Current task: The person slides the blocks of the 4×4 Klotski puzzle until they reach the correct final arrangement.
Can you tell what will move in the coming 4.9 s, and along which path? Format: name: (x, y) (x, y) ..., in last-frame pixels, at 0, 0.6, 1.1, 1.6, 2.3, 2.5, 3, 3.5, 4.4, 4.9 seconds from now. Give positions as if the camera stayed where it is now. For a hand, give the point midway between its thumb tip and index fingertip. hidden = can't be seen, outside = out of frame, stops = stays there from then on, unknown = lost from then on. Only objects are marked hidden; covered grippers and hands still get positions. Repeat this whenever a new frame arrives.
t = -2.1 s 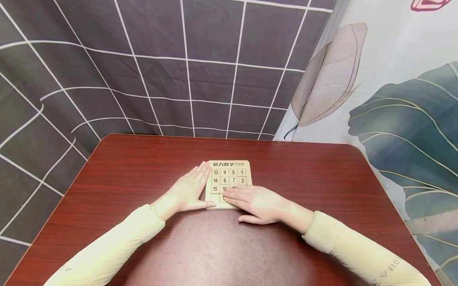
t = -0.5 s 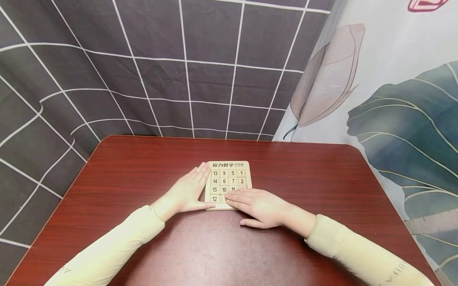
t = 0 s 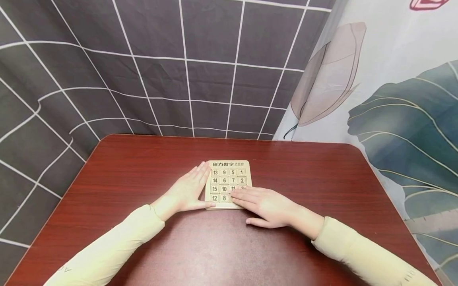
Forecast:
wooden number tile 4: hidden (243, 198) (234, 199) stops
wooden number tile 3: (243, 188) (243, 188) (243, 188) (242, 189) (243, 198) stops
right hand: (242, 211) (253, 212) (243, 212) (252, 202) (254, 207) (253, 197) (253, 195) (251, 198) (247, 182) (250, 192)

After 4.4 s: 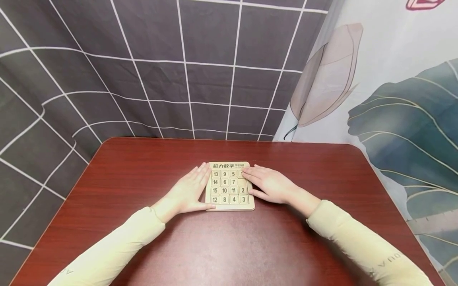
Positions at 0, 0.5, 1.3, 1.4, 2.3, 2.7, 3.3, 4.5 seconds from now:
right hand: (247, 183) (250, 193) (240, 183) (241, 184) (236, 183) (233, 184) (239, 183) (224, 185)

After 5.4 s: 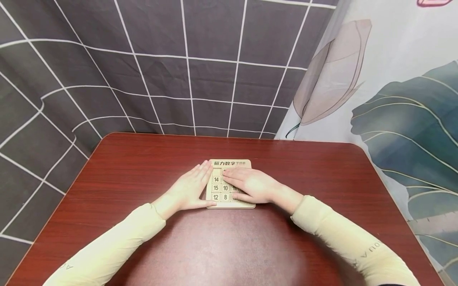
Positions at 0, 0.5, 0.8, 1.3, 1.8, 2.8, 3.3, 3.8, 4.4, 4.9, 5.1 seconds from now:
right hand: (230, 187) (224, 192) (224, 187) (223, 187) (222, 200) (221, 200) (224, 207) (223, 198) (232, 206) (231, 207) (226, 207)

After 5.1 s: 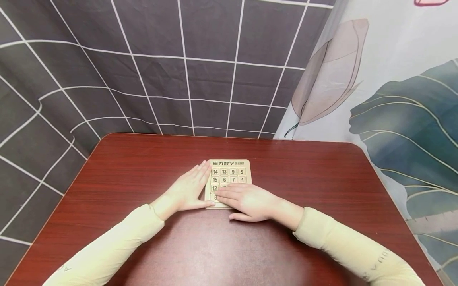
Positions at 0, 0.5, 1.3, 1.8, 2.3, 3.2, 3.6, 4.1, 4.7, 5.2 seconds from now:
wooden number tile 3: hidden hidden hidden hidden (243, 197) (234, 197) stops
wooden number tile 2: hidden hidden hidden (243, 188) (243, 188) (243, 188) (243, 188) (242, 189) (243, 197) (243, 198)
right hand: (225, 207) (235, 207) (234, 209) (242, 208) (253, 210) (243, 210) (250, 203) (251, 202) (253, 210) (250, 196)

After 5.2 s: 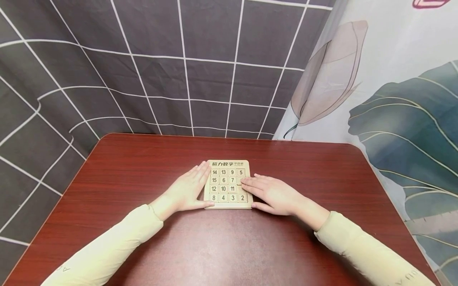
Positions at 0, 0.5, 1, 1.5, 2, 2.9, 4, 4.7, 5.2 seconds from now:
right hand: (249, 196) (249, 195) (251, 200) (249, 185) (249, 186) (245, 186) (247, 183) (230, 183) (238, 183)

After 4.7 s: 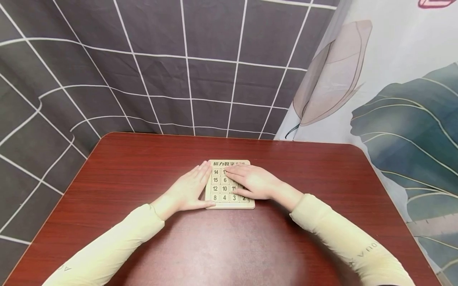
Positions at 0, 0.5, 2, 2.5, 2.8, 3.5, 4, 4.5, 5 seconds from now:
right hand: (231, 183) (240, 183) (227, 182) (231, 183) (225, 189) (223, 182) (223, 199) (223, 192) (223, 203)

